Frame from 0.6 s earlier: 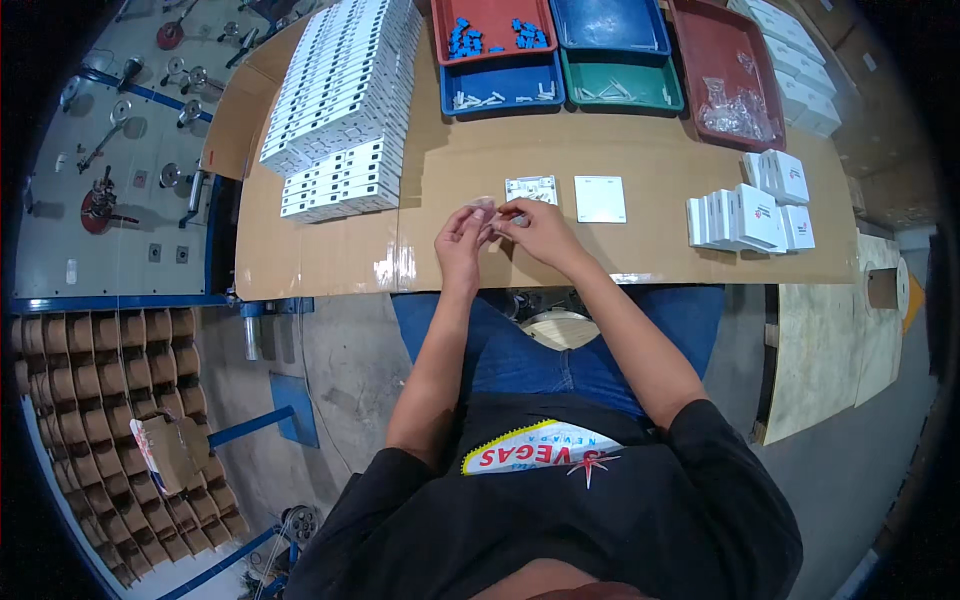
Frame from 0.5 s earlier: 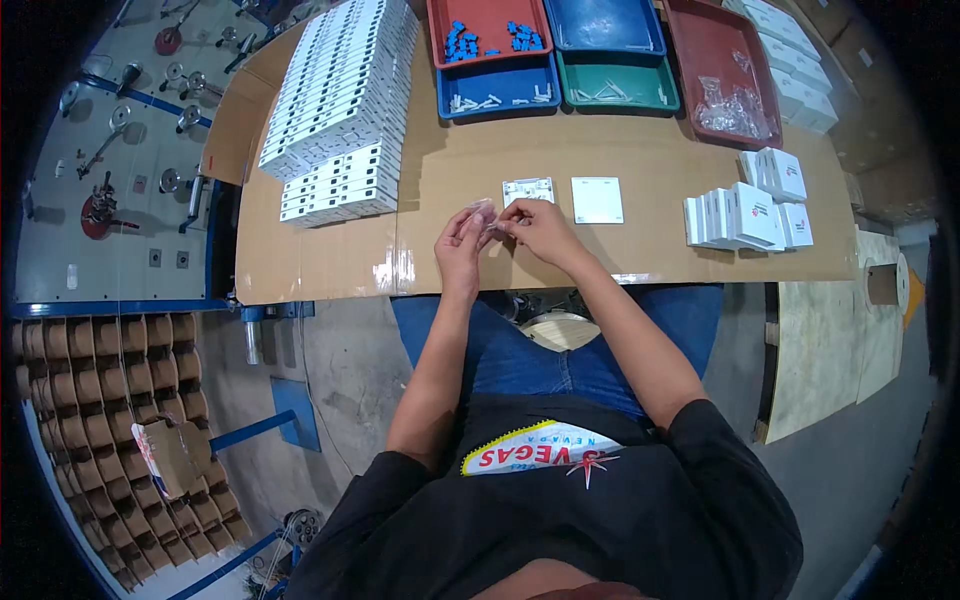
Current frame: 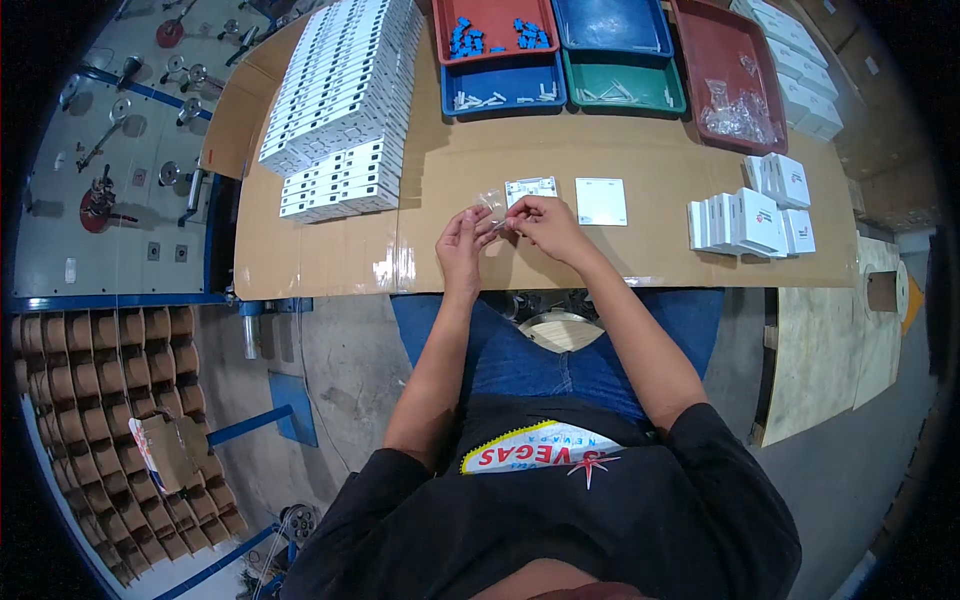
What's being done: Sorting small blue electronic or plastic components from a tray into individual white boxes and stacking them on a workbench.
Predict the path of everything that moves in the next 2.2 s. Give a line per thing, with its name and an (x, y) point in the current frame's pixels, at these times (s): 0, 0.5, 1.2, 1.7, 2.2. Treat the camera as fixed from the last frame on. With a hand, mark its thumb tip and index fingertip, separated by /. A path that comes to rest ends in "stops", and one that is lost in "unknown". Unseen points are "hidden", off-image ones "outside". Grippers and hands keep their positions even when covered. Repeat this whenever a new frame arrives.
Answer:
left hand: (470, 214)/(478, 209) (473, 216)/(480, 214) (482, 222)/(491, 224) (484, 221)/(494, 225) (490, 216)/(496, 216)
right hand: (508, 224)/(506, 222) (537, 202)/(534, 203) (639, 98)/(639, 93) (631, 98)/(631, 93) (647, 115)/(643, 99)

